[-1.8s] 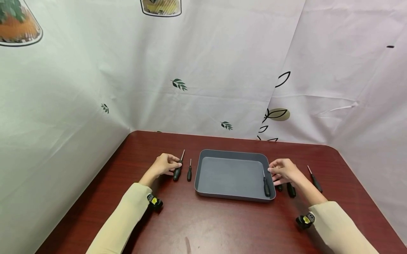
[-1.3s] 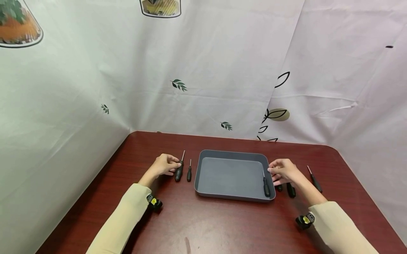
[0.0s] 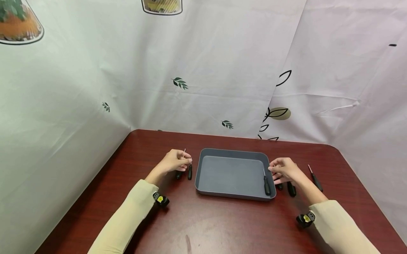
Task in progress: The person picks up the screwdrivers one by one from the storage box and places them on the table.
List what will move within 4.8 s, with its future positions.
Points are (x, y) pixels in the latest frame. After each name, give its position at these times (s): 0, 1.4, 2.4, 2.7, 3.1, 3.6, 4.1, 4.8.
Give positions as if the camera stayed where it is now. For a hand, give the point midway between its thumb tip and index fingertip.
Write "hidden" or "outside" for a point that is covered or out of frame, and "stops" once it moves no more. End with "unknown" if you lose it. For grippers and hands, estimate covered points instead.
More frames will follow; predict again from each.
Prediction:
left hand: (188, 161) (210, 165) (230, 173) (235, 176) (240, 177) (244, 176) (250, 177) (255, 180)

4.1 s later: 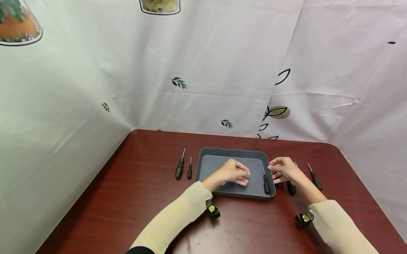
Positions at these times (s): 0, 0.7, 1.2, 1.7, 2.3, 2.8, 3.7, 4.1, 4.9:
left hand: (249, 176) (254, 179) (260, 182) (265, 181) (266, 181) (266, 182) stops

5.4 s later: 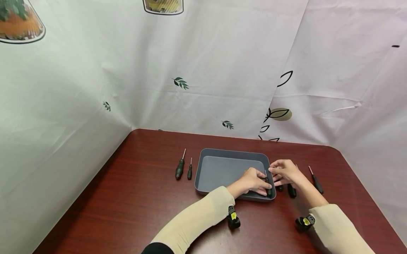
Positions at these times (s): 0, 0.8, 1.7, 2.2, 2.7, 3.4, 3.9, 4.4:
medium black-handled screwdriver: (268, 184) (265, 183) (261, 181) (259, 180) (252, 177) (244, 174) (237, 172) (231, 171)
left hand: (269, 185) (267, 183) (262, 181) (260, 180) (253, 176) (243, 173) (235, 171) (229, 170)

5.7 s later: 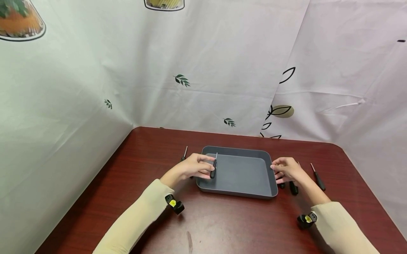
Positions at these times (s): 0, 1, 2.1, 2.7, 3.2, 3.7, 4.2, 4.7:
medium black-handled screwdriver: (214, 167) (200, 166) (182, 164) (176, 162) (173, 161) (171, 161) (171, 161) hidden
left hand: (211, 165) (197, 165) (178, 161) (171, 160) (168, 158) stops

